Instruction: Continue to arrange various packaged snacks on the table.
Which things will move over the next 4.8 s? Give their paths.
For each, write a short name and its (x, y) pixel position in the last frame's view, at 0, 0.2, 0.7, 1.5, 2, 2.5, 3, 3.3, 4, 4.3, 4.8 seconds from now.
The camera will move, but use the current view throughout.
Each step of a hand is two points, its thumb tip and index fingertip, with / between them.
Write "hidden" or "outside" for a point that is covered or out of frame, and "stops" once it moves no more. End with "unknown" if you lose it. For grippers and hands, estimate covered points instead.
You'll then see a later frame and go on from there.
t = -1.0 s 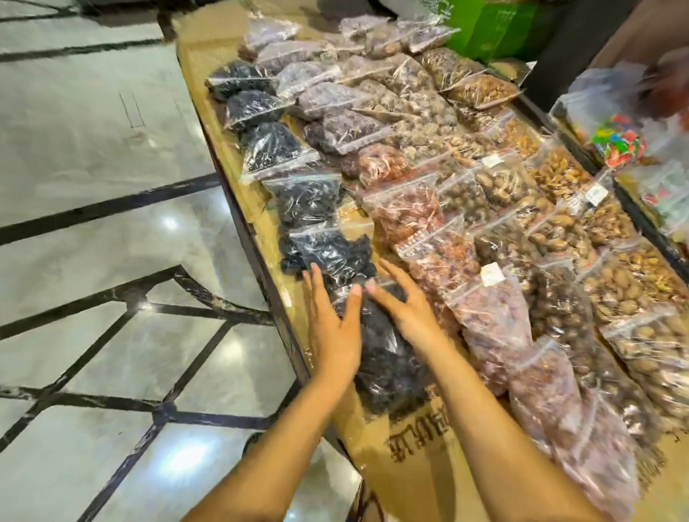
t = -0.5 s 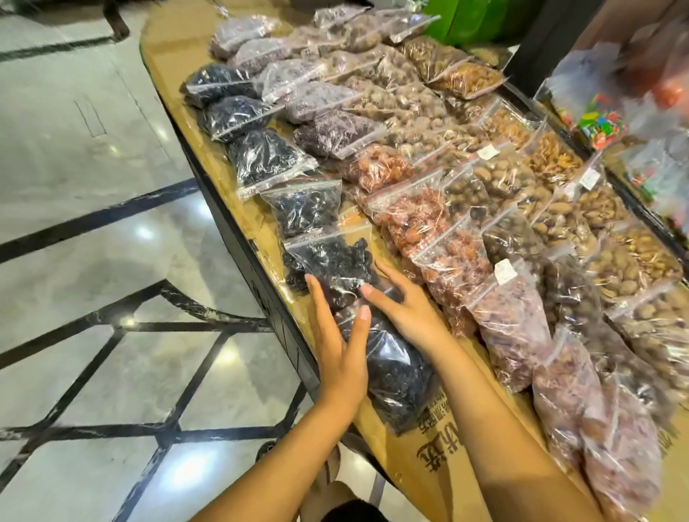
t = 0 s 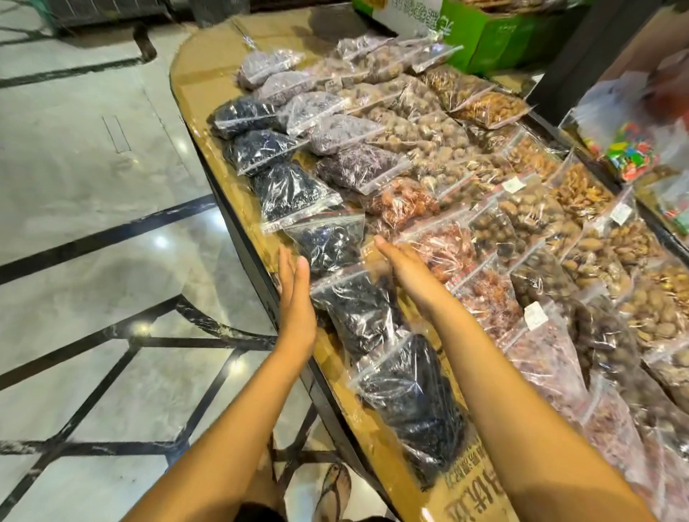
zip bag of black dried fruit: (262, 151) (262, 151) (262, 151) (262, 151) (264, 144) (261, 152) (255, 138) (262, 144) stops
zip bag of pale purple dried plums: (266, 67) (266, 67) (266, 67) (266, 67) (266, 67) (266, 67) (266, 67) (268, 74) (267, 89) (263, 83) (255, 78)
left hand: (302, 255)/(285, 239) (311, 251)/(295, 238) (323, 249)/(298, 232) (259, 184)/(264, 140) (266, 157)/(275, 161) (237, 101)/(253, 86) (226, 94)/(255, 86) (247, 59)/(282, 48) (245, 81)/(276, 67) (233, 73)/(277, 66) (309, 59)/(346, 47)
right hand: (364, 236)/(365, 250) (345, 227)/(346, 232) (342, 231)/(347, 223) (291, 188)/(335, 198) (316, 174)/(311, 179) (283, 136)/(286, 165) (297, 90)/(305, 109) (296, 77)/(319, 88) (305, 89)/(302, 97) (303, 88)/(301, 93) (346, 81)/(367, 86)

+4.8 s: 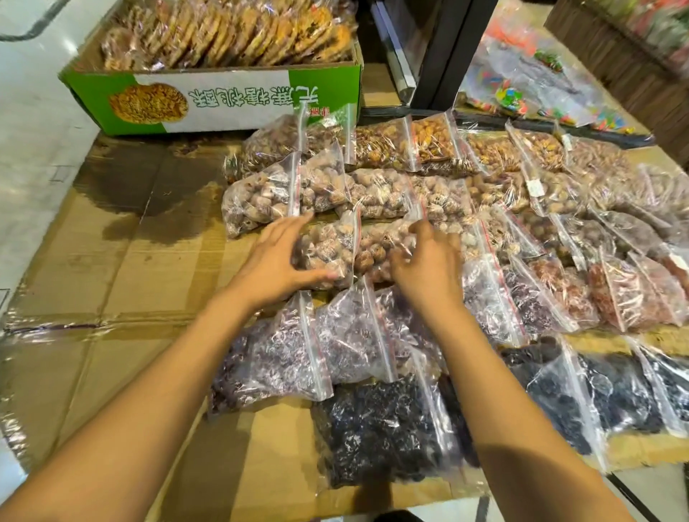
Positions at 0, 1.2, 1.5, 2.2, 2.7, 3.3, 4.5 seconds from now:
left hand: (343, 277)/(319, 216) (367, 271)/(337, 228) (430, 357)/(384, 299) (618, 461)/(560, 384) (645, 364)/(604, 286) (598, 333)/(566, 261) (639, 329)/(580, 264)
right hand: (394, 252)/(414, 236) (453, 283)/(465, 258) (492, 343)/(511, 311) (640, 436)/(652, 402) (642, 355)/(660, 314) (631, 323)/(620, 251) (637, 329)/(622, 256)

